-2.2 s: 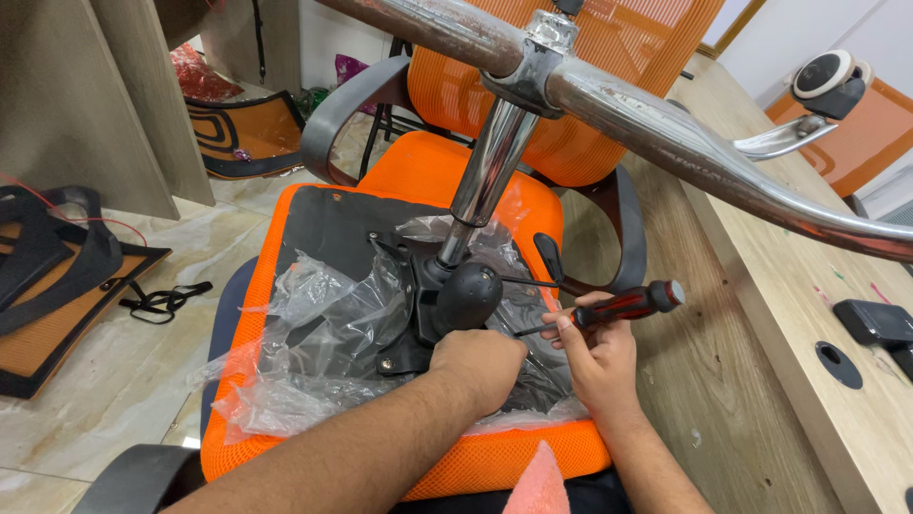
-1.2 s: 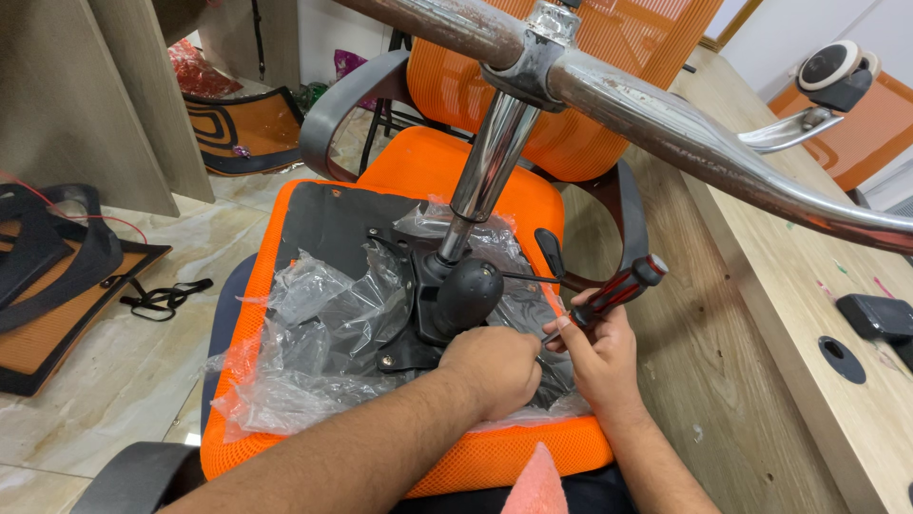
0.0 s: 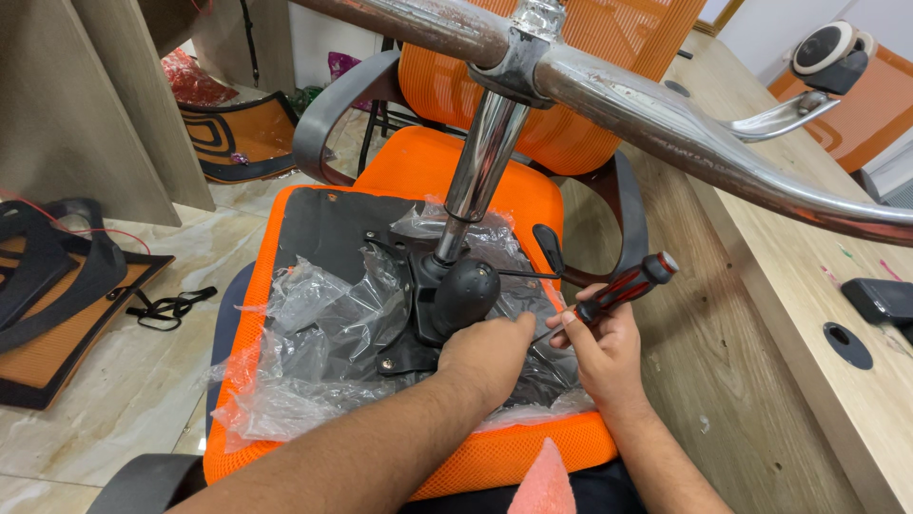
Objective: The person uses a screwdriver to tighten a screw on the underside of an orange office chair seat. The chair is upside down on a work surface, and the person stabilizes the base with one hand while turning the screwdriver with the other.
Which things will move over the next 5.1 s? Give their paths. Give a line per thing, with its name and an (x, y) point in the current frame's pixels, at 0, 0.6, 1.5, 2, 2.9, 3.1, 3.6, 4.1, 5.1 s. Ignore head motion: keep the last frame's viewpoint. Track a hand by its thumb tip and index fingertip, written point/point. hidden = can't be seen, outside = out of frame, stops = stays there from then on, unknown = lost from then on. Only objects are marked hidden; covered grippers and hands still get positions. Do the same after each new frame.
red and black screwdriver: (611, 297) (607, 300) (608, 292) (582, 276) (575, 270) (578, 270) (581, 276) (582, 273) (584, 282)
left hand: (506, 354)/(515, 337) (508, 353)/(518, 340) (503, 360)/(513, 332) (505, 369)/(512, 331) (501, 373)/(504, 349) (497, 364)/(502, 340) stops
right hand: (570, 318)/(583, 296) (566, 322)/(580, 298) (567, 310)/(580, 291) (541, 304)/(554, 283) (533, 300)/(551, 285) (533, 300)/(556, 286) (533, 302)/(549, 285) (545, 311)/(554, 283) (560, 301)/(576, 282)

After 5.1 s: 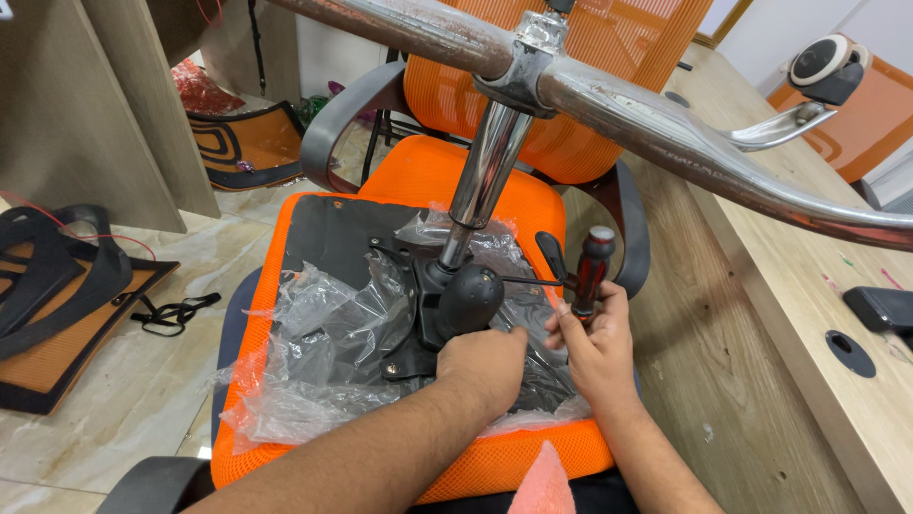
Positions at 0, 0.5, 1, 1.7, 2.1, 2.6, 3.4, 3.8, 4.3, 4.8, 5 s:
right hand: (563, 307)/(580, 289) (592, 299)/(581, 287) (579, 298)/(585, 283) (563, 303)/(585, 284) (562, 306)/(577, 284) (563, 309)/(581, 281) (556, 299)/(582, 280) (561, 309)/(575, 279) (554, 306)/(576, 280) (551, 311)/(570, 279) (562, 308)/(574, 275)

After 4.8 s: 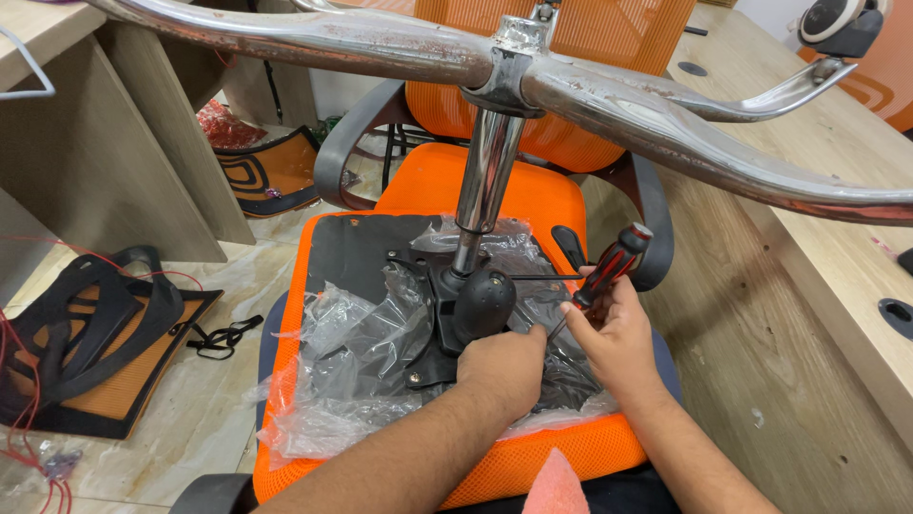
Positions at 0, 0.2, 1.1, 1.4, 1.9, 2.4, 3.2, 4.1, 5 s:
red and black screwdriver: (603, 277) (608, 273) (593, 269) (596, 266) (588, 267) (601, 270) (583, 262) (607, 275) (594, 270)
right hand: (566, 310)/(583, 276) (578, 306)/(587, 270) (565, 312)/(585, 272) (562, 307)/(576, 277) (563, 313)/(572, 280) (566, 302)/(576, 294) (574, 293)/(562, 270) (571, 289)/(581, 275) (582, 290)/(574, 284)

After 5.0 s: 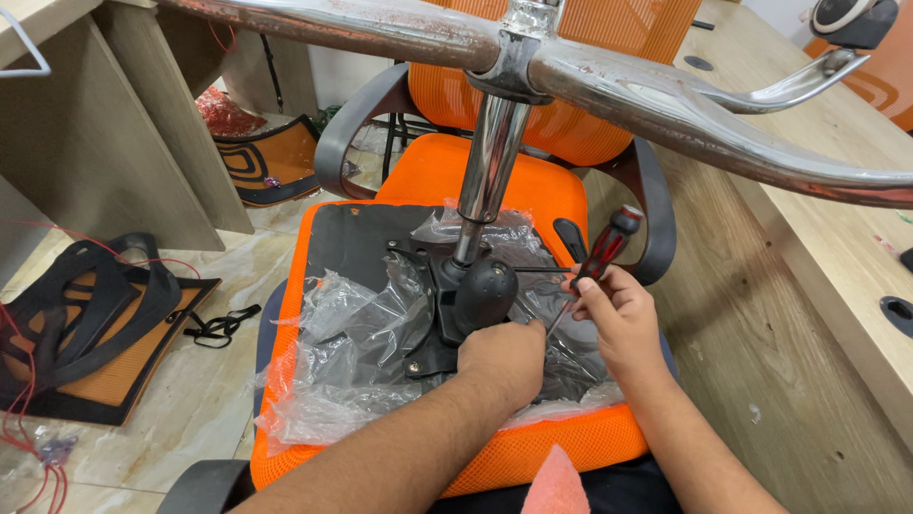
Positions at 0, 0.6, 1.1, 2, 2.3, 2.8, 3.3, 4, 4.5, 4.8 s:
red and black screwdriver: (598, 261) (604, 267) (611, 266) (612, 270) (602, 262) (617, 269) (611, 269) (612, 273) (606, 266) (608, 266)

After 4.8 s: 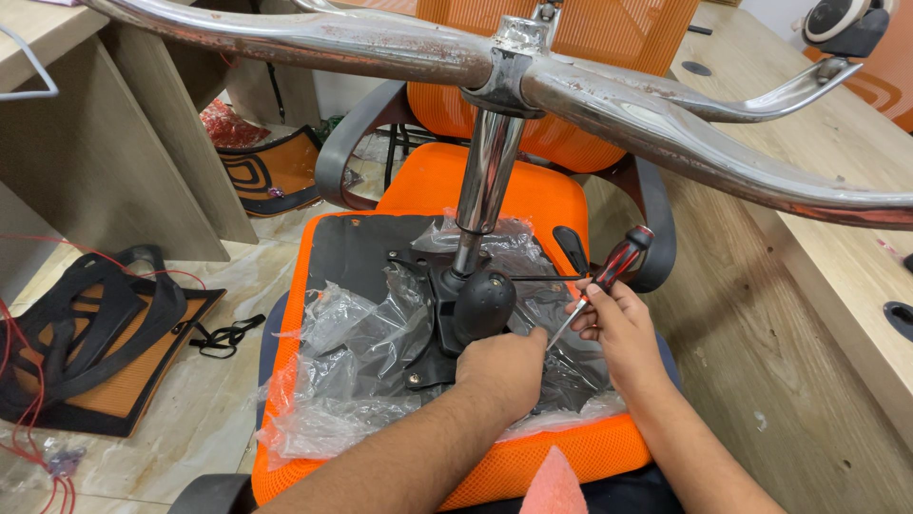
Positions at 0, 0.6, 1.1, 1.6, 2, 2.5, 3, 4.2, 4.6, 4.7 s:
right hand: (594, 288)/(581, 287) (592, 289)/(575, 287) (567, 304)/(568, 294) (564, 311)/(573, 296) (589, 295)/(571, 287) (597, 289)/(572, 286) (590, 289)/(572, 284) (578, 293)/(572, 293) stops

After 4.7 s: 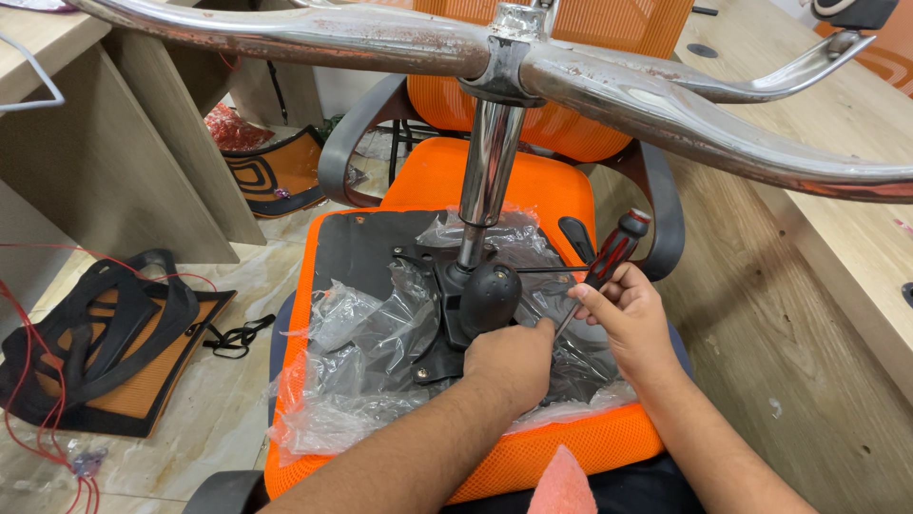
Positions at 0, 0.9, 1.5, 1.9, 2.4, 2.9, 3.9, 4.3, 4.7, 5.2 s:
right hand: (582, 288)/(590, 278) (585, 289)/(595, 267) (580, 293)/(596, 277) (601, 276)/(598, 278) (575, 296)/(576, 280) (595, 281)/(596, 263) (588, 288)/(585, 261) (600, 287)/(600, 260) (580, 295)/(586, 265) (592, 287)/(593, 272)

